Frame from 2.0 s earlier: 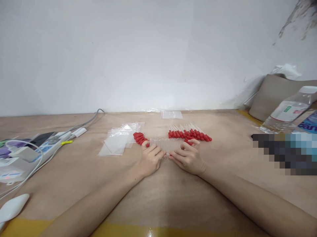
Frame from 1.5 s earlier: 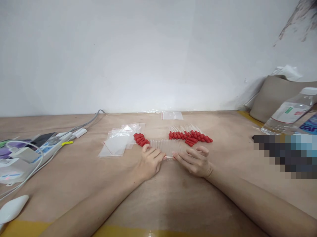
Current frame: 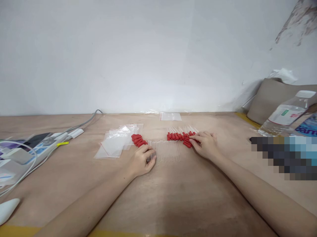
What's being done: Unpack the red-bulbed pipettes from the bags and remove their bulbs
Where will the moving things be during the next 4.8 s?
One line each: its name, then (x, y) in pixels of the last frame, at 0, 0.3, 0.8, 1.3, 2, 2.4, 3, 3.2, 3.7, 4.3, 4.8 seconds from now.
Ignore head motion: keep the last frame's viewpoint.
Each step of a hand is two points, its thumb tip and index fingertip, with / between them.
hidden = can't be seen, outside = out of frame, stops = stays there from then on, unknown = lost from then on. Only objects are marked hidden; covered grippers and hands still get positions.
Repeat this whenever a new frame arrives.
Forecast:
clear glass pipette tube: hidden hidden hidden (177, 129) (162, 152) (161, 157) (163, 159) (162, 158) (150, 142) (151, 152) hidden
red rubber pipette bulb: hidden hidden (190, 134) (187, 132) (171, 153) (170, 157) (172, 159) (173, 158) (186, 143) (185, 143) hidden
left hand: (154, 157)/(157, 152) (157, 159)/(157, 151) (154, 156)/(154, 151) (155, 151)/(158, 142) (164, 154)/(166, 152) (164, 157)/(163, 157) (163, 158)/(162, 160) (159, 157)/(159, 158) (148, 148)/(153, 140) (154, 154)/(156, 149) (156, 164)/(161, 152)
right hand: (192, 139)/(190, 139) (196, 133)/(195, 134) (189, 133)/(187, 134) (191, 131)/(187, 130) (170, 157)/(168, 150) (171, 157)/(172, 157) (176, 159)/(171, 158) (180, 155)/(173, 156) (189, 144)/(185, 143) (187, 147)/(185, 149) (189, 135)/(188, 137)

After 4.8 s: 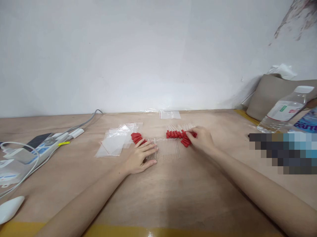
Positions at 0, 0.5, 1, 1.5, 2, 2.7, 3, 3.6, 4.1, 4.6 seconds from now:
clear glass pipette tube: hidden hidden (167, 142) (161, 154) (162, 158) (149, 141) (150, 147) (151, 150) hidden hidden
red rubber pipette bulb: hidden hidden (179, 144) (170, 156) (172, 158) (200, 133) (190, 134) (187, 139) hidden hidden
left hand: (155, 161)/(160, 150) (154, 160)/(159, 150) (154, 151)/(158, 141) (163, 154)/(165, 153) (163, 156)/(162, 157) (147, 144)/(151, 141) (150, 147)/(154, 146) (155, 153)/(157, 146) (147, 163)/(152, 153) (151, 161)/(154, 153)
right hand: (188, 133)/(187, 135) (183, 130)/(186, 134) (177, 144)/(176, 142) (168, 157)/(169, 156) (173, 157)/(172, 156) (195, 132)/(197, 129) (190, 137)/(190, 135) (189, 140)/(187, 138) (182, 132)/(183, 135) (181, 131)/(184, 136)

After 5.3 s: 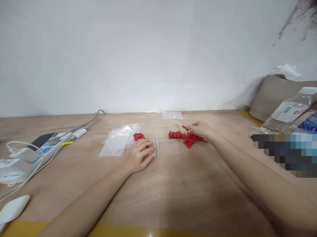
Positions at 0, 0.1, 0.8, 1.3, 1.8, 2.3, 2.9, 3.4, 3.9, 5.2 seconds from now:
clear glass pipette tube: (178, 123) (180, 122) (164, 152) (164, 154) (150, 144) (153, 144) (154, 149) hidden hidden hidden
red rubber pipette bulb: (185, 128) (184, 129) (173, 153) (173, 154) (187, 140) (197, 131) (194, 136) hidden hidden hidden
left hand: (153, 154)/(156, 149) (153, 152)/(157, 145) (166, 153)/(168, 152) (164, 154)/(164, 155) (150, 145)/(153, 147) (152, 144)/(155, 145) (160, 151)/(161, 147) (161, 158)/(162, 147) (161, 157)/(162, 150) (167, 156)/(168, 156)
right hand: (184, 127)/(187, 133) (185, 130)/(186, 135) (171, 155)/(171, 154) (174, 155)/(172, 154) (189, 143)/(185, 140) (198, 132)/(199, 132) (193, 137)/(192, 137) (188, 129)/(190, 132) (186, 135)/(190, 132) (174, 158)/(175, 158)

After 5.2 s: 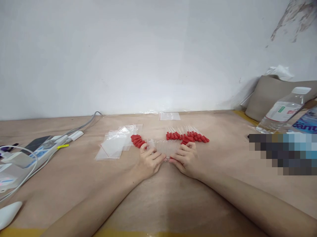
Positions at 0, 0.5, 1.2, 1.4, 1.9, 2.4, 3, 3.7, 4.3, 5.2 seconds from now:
clear glass pipette tube: (162, 158) (159, 152) (155, 145) (154, 151) hidden hidden hidden hidden hidden hidden
red rubber pipette bulb: (171, 159) (181, 152) (183, 143) (182, 144) (182, 146) (182, 147) (182, 147) hidden hidden hidden
clear glass pipette tube: hidden hidden hidden hidden hidden hidden (170, 125) (164, 156) (167, 158) (157, 149)
red rubber pipette bulb: hidden hidden hidden hidden hidden hidden (179, 130) (173, 158) (178, 158) (181, 144)
left hand: (164, 158)/(165, 157) (157, 152)/(157, 154) (156, 147)/(159, 148) (158, 153)/(160, 150) (162, 162)/(165, 149) (157, 162)/(163, 152) (154, 154)/(159, 145) (166, 155)/(167, 155) (162, 156)/(161, 157) (158, 152)/(163, 152)
right hand: (171, 159)/(172, 159) (184, 151)/(179, 149) (187, 145)/(187, 146) (184, 146)/(184, 147) (183, 147)/(182, 146) (179, 130)/(182, 135) (179, 132)/(181, 135) (173, 157)/(173, 157) (182, 156)/(177, 155) (183, 145)/(184, 146)

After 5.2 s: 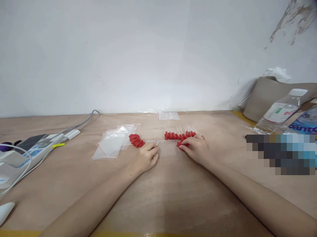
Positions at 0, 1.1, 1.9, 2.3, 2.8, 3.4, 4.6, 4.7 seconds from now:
clear glass pipette tube: hidden hidden hidden hidden (188, 115) (168, 153) (156, 141) (154, 139)
red rubber pipette bulb: hidden hidden hidden hidden (196, 121) (178, 153) (190, 135) (193, 134)
left hand: (156, 152)/(161, 152) (164, 160)/(167, 150) (163, 159)/(166, 152) (163, 159)/(166, 152) (161, 155)/(164, 145) (163, 154)/(167, 152) (150, 146)/(157, 142) (150, 146)/(158, 138)
right hand: (182, 145)/(183, 146) (189, 131)/(193, 132) (193, 131)/(197, 131) (193, 133)/(196, 132) (191, 123)/(186, 123) (175, 156)/(174, 154) (192, 141)/(188, 135) (194, 138)/(190, 132)

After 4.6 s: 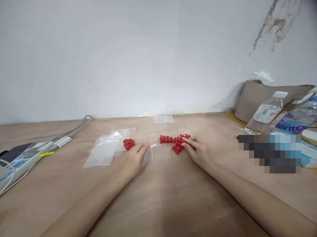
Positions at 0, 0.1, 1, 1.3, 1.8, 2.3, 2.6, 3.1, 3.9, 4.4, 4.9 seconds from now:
clear glass pipette tube: (150, 146) (148, 144) (152, 156) hidden hidden hidden hidden hidden hidden hidden hidden
clear glass pipette tube: hidden hidden hidden hidden hidden (179, 124) (164, 155) (160, 158) (162, 163) (151, 143) (151, 154)
red rubber pipette bulb: hidden hidden hidden hidden hidden (189, 131) (173, 159) (170, 160) (171, 164) (193, 134) (191, 145)
left hand: (144, 151)/(151, 147) (144, 151)/(152, 143) (159, 160)/(158, 159) (161, 165)/(162, 151) (158, 166)/(162, 154) (156, 161)/(159, 148) (157, 158)/(158, 151) (159, 158)/(166, 156) (161, 164)/(160, 165) (147, 149)/(152, 144) (151, 153)/(154, 155)
right hand: (186, 144)/(182, 139) (188, 141)/(184, 136) (193, 129)/(192, 129) (186, 133)/(190, 132) (188, 136)/(189, 137) (186, 131)/(187, 136) (173, 158)/(172, 158) (169, 161)/(166, 159) (173, 164)/(169, 163) (192, 137)/(189, 133) (193, 148)/(194, 148)

